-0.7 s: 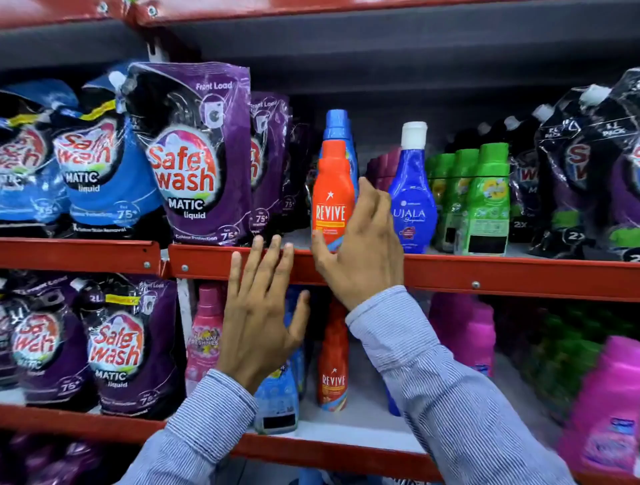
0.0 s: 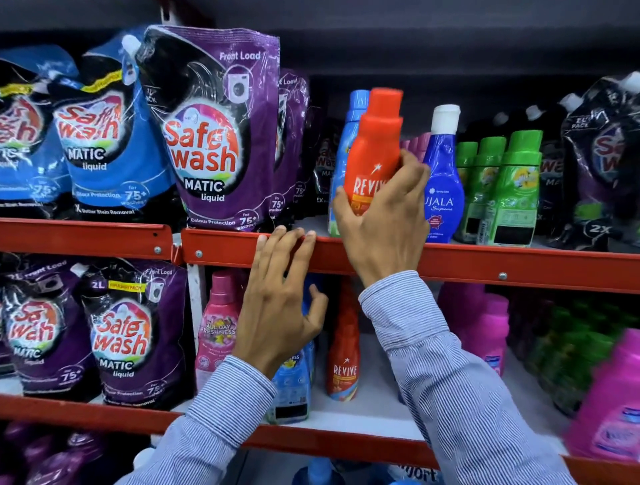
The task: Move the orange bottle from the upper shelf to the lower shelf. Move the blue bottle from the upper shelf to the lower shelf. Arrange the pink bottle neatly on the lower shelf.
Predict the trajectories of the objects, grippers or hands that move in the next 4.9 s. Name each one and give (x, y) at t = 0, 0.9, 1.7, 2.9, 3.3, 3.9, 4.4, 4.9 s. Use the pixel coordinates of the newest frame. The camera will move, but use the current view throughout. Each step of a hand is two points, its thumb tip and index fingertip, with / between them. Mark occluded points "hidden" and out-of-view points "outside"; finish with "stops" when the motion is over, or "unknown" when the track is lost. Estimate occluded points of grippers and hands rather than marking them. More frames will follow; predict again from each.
orange Revive bottle: (373, 155) (351, 373) (351, 386) stops
blue Ujala bottle with white cap: (441, 182) (441, 182) (441, 182) (483, 157) (495, 314) (433, 383) stops
left hand: (311, 284)/(307, 232) (299, 273)/(307, 235) (307, 280)/(308, 232) (386, 281)/(379, 231) (390, 280)/(378, 235) (383, 279)/(375, 234) (389, 283)/(380, 232) (495, 469)/(494, 422)
right hand: (341, 185)/(398, 156) (329, 391)/(369, 371) (360, 382)/(394, 365) (444, 194)/(514, 148) (457, 348)/(521, 306) (409, 412)/(450, 382) (425, 415)/(465, 383) (568, 438)/(634, 434)

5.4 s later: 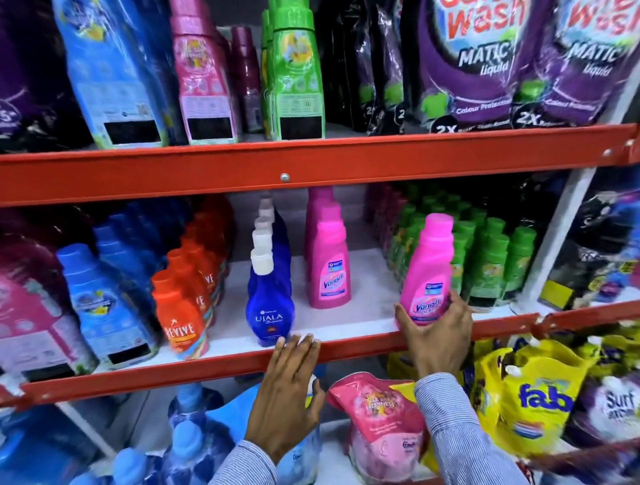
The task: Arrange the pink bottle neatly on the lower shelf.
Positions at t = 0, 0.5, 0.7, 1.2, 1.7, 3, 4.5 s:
pink Vanish bottle: (428, 272) (353, 275) (338, 278) stops
left hand: (316, 385)/(316, 345) (300, 385)/(300, 345) (300, 388)/(301, 347) (298, 388)/(299, 347) (250, 357)/(237, 321) (171, 355)/(156, 322) (339, 340)/(314, 306)
right hand: (398, 306)/(449, 293) (326, 312)/(372, 290) (314, 314)/(360, 293) (310, 317)/(360, 295) (283, 344)/(296, 307) (196, 348)/(185, 315) (363, 328)/(357, 298)

